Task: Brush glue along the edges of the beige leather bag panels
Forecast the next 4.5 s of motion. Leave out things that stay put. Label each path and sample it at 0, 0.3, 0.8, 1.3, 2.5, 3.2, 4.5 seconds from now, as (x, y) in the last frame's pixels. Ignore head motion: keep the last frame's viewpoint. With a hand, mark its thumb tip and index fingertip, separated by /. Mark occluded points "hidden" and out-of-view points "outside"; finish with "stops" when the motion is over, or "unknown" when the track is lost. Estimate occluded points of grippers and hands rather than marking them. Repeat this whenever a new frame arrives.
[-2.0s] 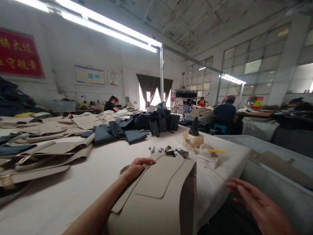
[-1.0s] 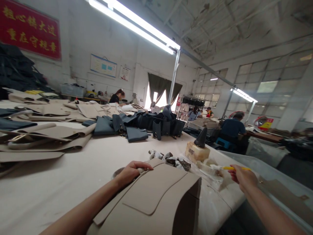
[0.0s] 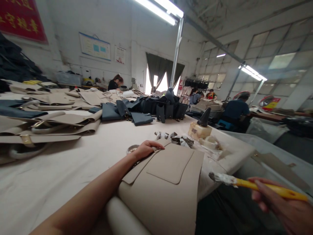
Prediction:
beige leather bag panel: (164, 186) (163, 188) (163, 189) (163, 188) (162, 191) (163, 194) (161, 197)
yellow-handled glue brush: (254, 186) (231, 179) (227, 190) (227, 176) (225, 190) (232, 210) (236, 234)
right hand: (252, 181)/(246, 183) (230, 175)/(226, 175) (224, 183)/(224, 198) (223, 176)/(220, 175) (223, 193)/(220, 185) (229, 200)/(228, 217) (232, 220)/outside

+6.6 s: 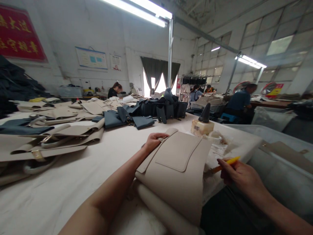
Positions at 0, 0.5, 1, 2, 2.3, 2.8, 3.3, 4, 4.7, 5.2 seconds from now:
beige leather bag panel: (172, 176) (173, 177) (174, 179) (173, 180) (181, 154) (185, 167) (186, 172) (186, 174) (187, 185) (185, 185)
yellow-handled glue brush: (221, 167) (223, 167) (232, 212) (234, 215) (251, 205) (274, 191) (228, 170) (239, 184) (245, 194) (247, 198)
left hand: (163, 141)/(168, 137) (163, 141)/(168, 137) (163, 142)/(168, 137) (163, 142)/(168, 137) (167, 119)/(168, 117) (159, 142)/(163, 134) (157, 144)/(163, 133) (158, 145)/(162, 133) (158, 153)/(162, 140) unknown
right hand: (218, 159)/(225, 181) (220, 161)/(225, 183) (227, 195)/(234, 226) (232, 199)/(237, 230) unknown

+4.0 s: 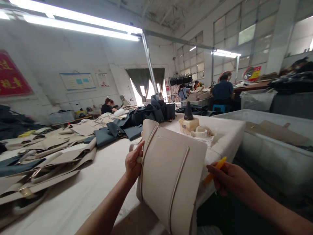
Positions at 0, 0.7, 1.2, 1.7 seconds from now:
beige leather bag panel: (171, 175) (173, 185) stops
yellow-handled glue brush: (213, 173) (219, 180) (221, 184) (221, 188)
left hand: (141, 153)/(143, 141) (141, 162)/(144, 148) unknown
right hand: (206, 163)/(215, 182) (212, 173)/(219, 196) (216, 173)/(219, 193) (215, 175)/(220, 193)

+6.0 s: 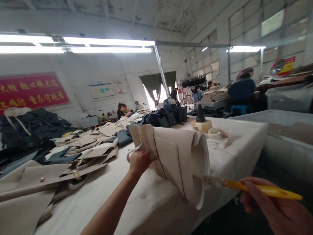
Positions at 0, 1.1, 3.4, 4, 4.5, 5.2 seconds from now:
beige leather bag panel: (171, 160) (176, 161) (173, 153) (170, 157) (165, 169) (165, 171)
yellow-handled glue brush: hidden (242, 184) (237, 133) (218, 171) (221, 180) (224, 177)
left hand: (155, 158)/(147, 162) (164, 168)/(153, 166) (161, 162)/(152, 162) (159, 169)/(151, 169) (151, 174)/(148, 176) (152, 175)/(147, 180)

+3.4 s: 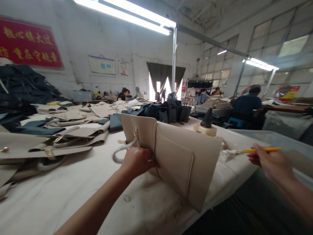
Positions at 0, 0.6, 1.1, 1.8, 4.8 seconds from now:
beige leather bag panel: (174, 157) (170, 161) (160, 174) (160, 176) (149, 198)
yellow-handled glue brush: (249, 151) (233, 197) (234, 211) (238, 207) (257, 215)
left hand: (157, 164)/(146, 161) (154, 172)/(143, 170) (143, 177)/(137, 178) (144, 178)/(136, 182) (145, 144)/(144, 146)
right hand: (253, 145)/(251, 151) (230, 197)/(226, 206) (228, 205)/(223, 210) (235, 204)/(230, 206) (249, 201)/(243, 207)

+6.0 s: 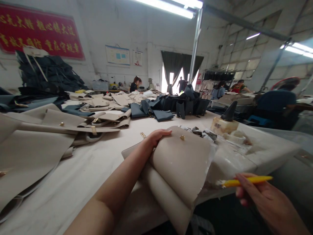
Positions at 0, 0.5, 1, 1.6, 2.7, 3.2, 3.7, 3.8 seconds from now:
beige leather bag panel: (176, 171) (201, 152) (198, 165) (198, 163) (197, 164) (201, 137) (202, 148) (202, 148)
yellow-handled glue brush: (241, 181) (251, 188) (262, 196) (254, 209) (263, 186) (271, 188) (280, 191) (281, 191)
left hand: (173, 131)/(175, 135) (188, 111)/(187, 114) (182, 128)/(183, 129) (181, 127)/(181, 127) (181, 127)/(181, 127) (191, 99)/(188, 102) (189, 120)/(185, 123) (187, 121)/(184, 124)

